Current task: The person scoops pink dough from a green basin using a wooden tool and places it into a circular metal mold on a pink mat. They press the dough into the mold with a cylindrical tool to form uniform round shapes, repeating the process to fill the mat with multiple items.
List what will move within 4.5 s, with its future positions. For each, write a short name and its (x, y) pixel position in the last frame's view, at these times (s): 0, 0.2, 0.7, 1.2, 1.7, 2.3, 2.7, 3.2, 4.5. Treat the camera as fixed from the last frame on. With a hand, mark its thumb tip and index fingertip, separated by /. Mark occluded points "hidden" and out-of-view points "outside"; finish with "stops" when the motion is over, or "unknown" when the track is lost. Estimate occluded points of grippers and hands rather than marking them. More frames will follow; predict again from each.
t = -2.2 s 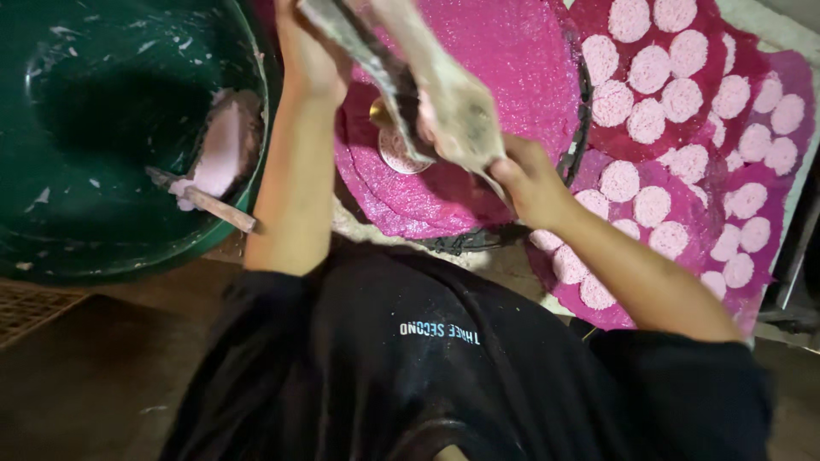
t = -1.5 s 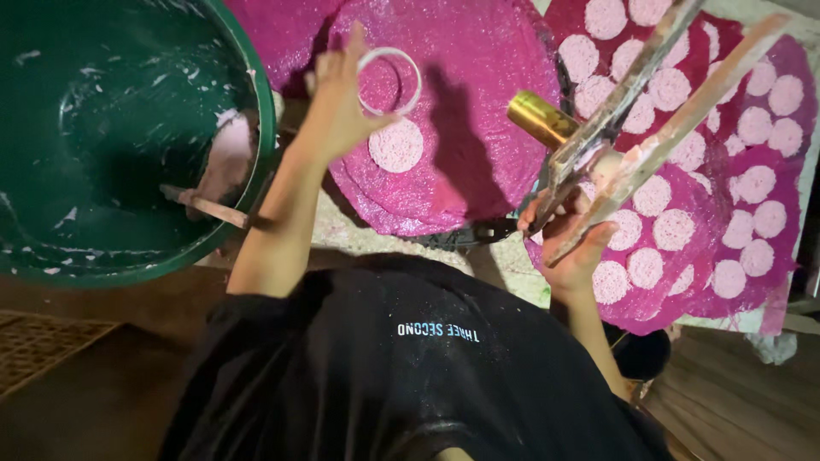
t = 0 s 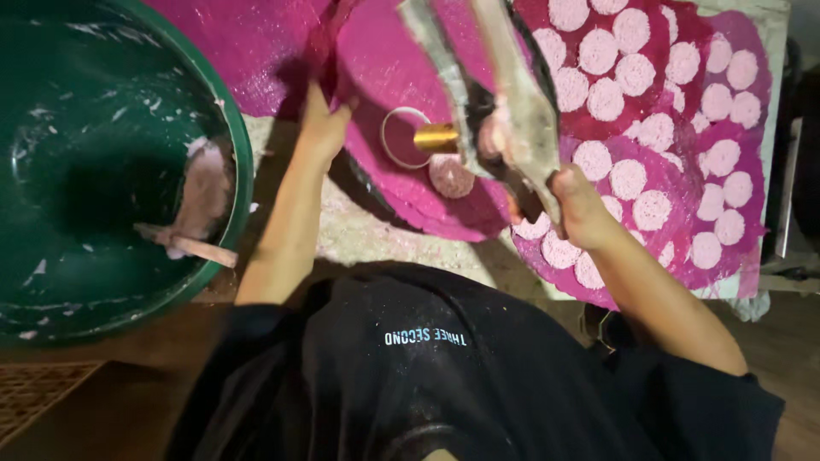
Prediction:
wooden dough press with brass cylinder: (500, 128) (531, 130) (435, 141) (373, 129) (377, 115) (378, 114) (371, 120) (531, 133) (379, 220)
round pink mat on woven tray: (442, 109) (405, 121) (412, 122) stops
left hand: (353, 91)/(309, 52) (326, 147)/(313, 113) (292, 81)/(330, 36) (207, 49)/(256, 69) (248, 37)/(278, 63) (248, 36)/(276, 65) (228, 39)/(270, 59) (384, 206)/(365, 131) (315, 337)/(320, 273)
right hand: (570, 173)/(515, 196) (594, 186)/(524, 180) (502, 156)/(474, 203) (421, 136)/(458, 183) (429, 127)/(453, 149) (427, 121)/(453, 160) (417, 127)/(426, 144) (557, 192)/(504, 199) (447, 317)/(419, 283)

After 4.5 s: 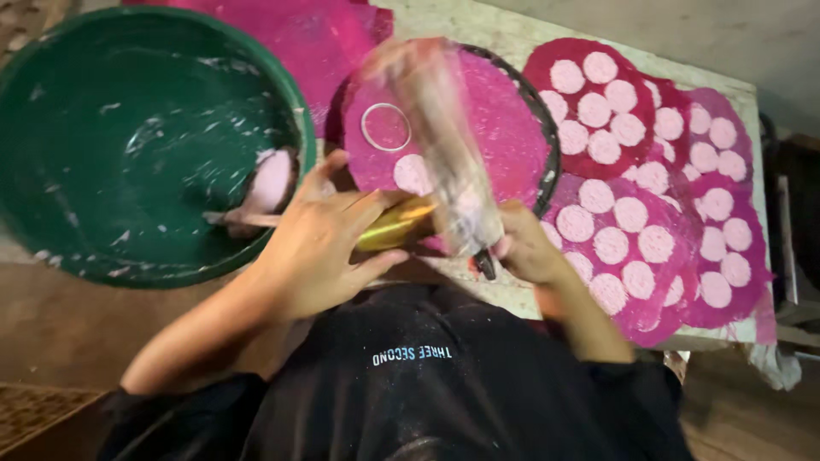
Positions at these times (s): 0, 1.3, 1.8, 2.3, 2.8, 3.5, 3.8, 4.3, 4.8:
wooden dough press with brass cylinder: (442, 179) (255, 241) (266, 216) (266, 218) (251, 218) (134, 243) (147, 244) (153, 248) (124, 231)
wooden spatula: (246, 219) (246, 219) (246, 219) (246, 219) (267, 184) (286, 153) (307, 136) (310, 184) (290, 231)
left hand: (391, 262)/(408, 197) (242, 288)/(270, 272) (266, 273)/(272, 254) (267, 273)/(270, 255) (257, 271)/(259, 246) (184, 233)/(152, 220) (220, 245)/(194, 226) (225, 251)/(200, 227) (199, 236)/(175, 211)
right hand: (500, 245)/(465, 244) (321, 136)/(313, 126) (323, 224)/(319, 227) (331, 228)/(301, 237) (330, 214)/(269, 209) (321, 152)/(325, 146) (332, 137)/(334, 140) (325, 193)/(326, 187) (309, 242)/(314, 236)

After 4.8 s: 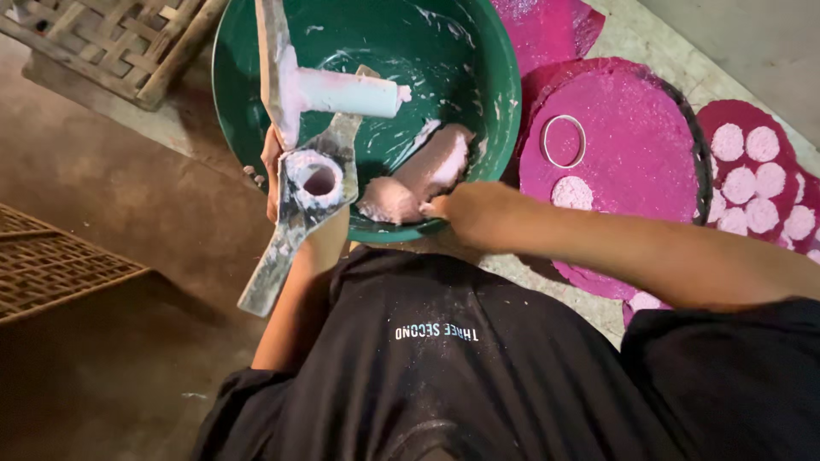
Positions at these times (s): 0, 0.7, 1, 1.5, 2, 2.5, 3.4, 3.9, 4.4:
wooden dough press with brass cylinder: (305, 154) (398, 125) (377, 118) (352, 129) (334, 107) (355, 128) (368, 115) (331, 61) (341, 65)
wooden spatula: (430, 209) (467, 130) (466, 93) (451, 142) (408, 100) (428, 148) (500, 144) (397, 70) (442, 91)
left hand: (362, 183)/(349, 153) (376, 134)/(391, 77) (380, 145)/(366, 85) (375, 141)/(377, 114) (370, 126)/(349, 74) (367, 141)/(357, 87) (384, 129)/(375, 70) (360, 70)/(334, 21) (373, 92)/(363, 49)
right hand: (452, 226)/(453, 222) (507, 128)/(509, 124) (501, 100)/(512, 95) (528, 160)/(531, 156) (453, 127)/(454, 110) (505, 167)/(508, 164) (410, 158)/(413, 143) (425, 114)/(407, 64) (457, 112)/(448, 76)

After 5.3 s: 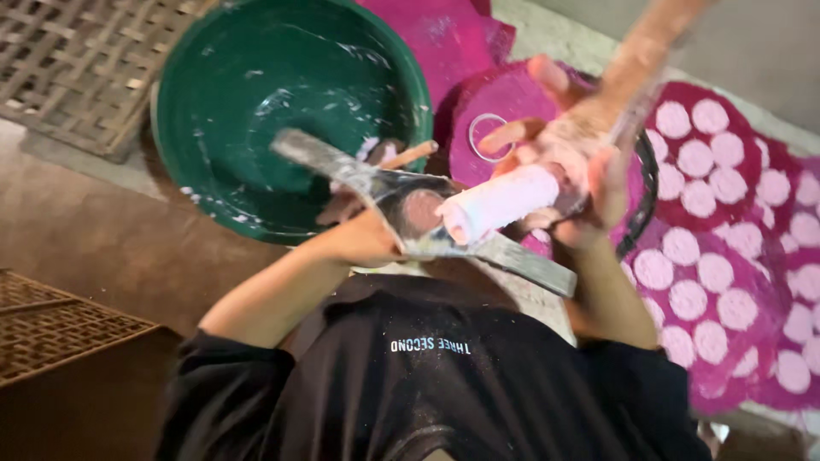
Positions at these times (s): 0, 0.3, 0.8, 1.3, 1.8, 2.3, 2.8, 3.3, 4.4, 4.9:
wooden dough press with brass cylinder: (480, 205) (526, 269) (613, 253) (667, 266) (690, 264) (674, 254) (608, 232) (552, 196) (553, 192) (540, 184)
white ring mold: (491, 137) (491, 137) (491, 137) (491, 137) (491, 137) (536, 207) (544, 213) stops
round pink mat on woven tray: (545, 154) (545, 154) (545, 154) (535, 171) (610, 184) stops
left hand: (434, 246)/(452, 197) (484, 285)/(504, 255) (583, 273)/(599, 244) (443, 175)/(442, 158) (516, 238)/(514, 172) (540, 237)/(533, 163) (549, 154)/(579, 136) (470, 106)/(485, 119) (474, 103)/(499, 123) unknown
right hand: (591, 156)/(542, 71) (579, 318)/(614, 323) (648, 344)/(595, 280) (613, 331)/(630, 296) (634, 323)/(635, 289) (636, 324)/(629, 286) (663, 260)/(605, 289) (612, 218)/(571, 255) (595, 211)/(577, 248) (593, 216)/(562, 210)

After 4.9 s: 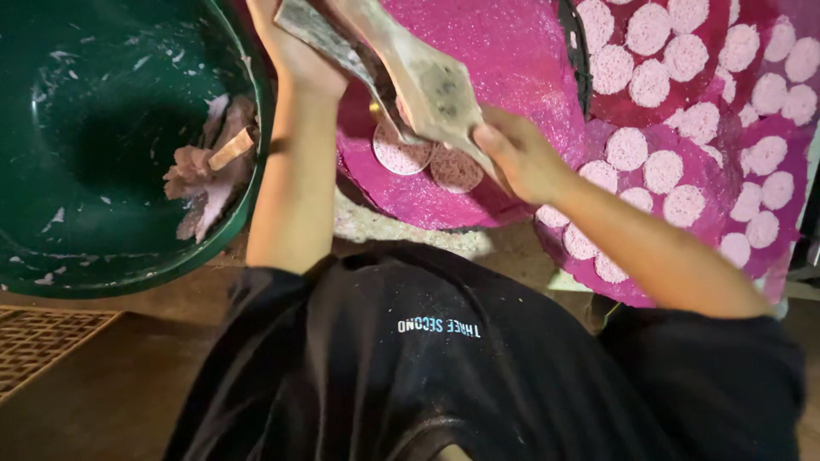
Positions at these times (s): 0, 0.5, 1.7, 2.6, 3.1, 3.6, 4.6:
wooden dough press with brass cylinder: (420, 92) (584, 107) (481, 115) (423, 71) (441, 75) (432, 62) (593, 120)
white ring mold: (402, 145) (411, 143) (404, 117) (404, 117) (404, 117) (404, 117) (416, 60)
right hand: (483, 131)/(462, 119) (631, 187)/(563, 135) (553, 145)/(504, 171) (476, 86)/(494, 115) (482, 89)/(493, 126) (488, 73)/(493, 102) (596, 185)/(551, 176)

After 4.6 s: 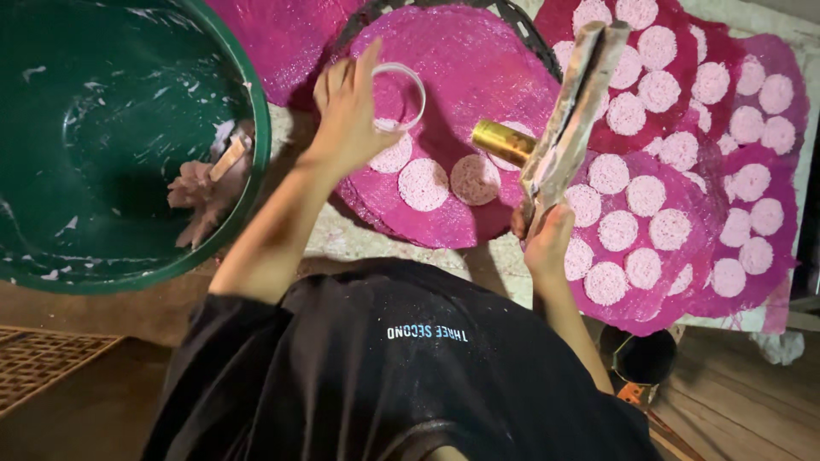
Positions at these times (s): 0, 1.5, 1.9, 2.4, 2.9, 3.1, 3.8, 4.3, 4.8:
wooden dough press with brass cylinder: (557, 147) (49, 249) outside (63, 169) (41, 179) (86, 168) outside (62, 183) (20, 166)
white ring mold: (393, 97) (8, 221) stops
wooden spatula: (228, 159) (228, 159) (220, 161) (127, 175) (46, 214) (184, 180) (27, 219) (147, 190) (180, 180)
left hand: (407, 141)/(374, 36) (50, 325)/(75, 283) outside (88, 207)/outside (58, 194)/(14, 132) (117, 187)/(84, 125) (36, 201)/outside (116, 212)/(49, 136) (91, 202)/(18, 139)
right hand: (563, 205)/(525, 199) (91, 145)/(5, 104) (241, 161)/(255, 156) (138, 201)/(158, 192) (107, 228)/(99, 217) (104, 228)/(91, 217) (76, 238)/(61, 221) (50, 241)/(27, 222) (83, 220)/(65, 198)

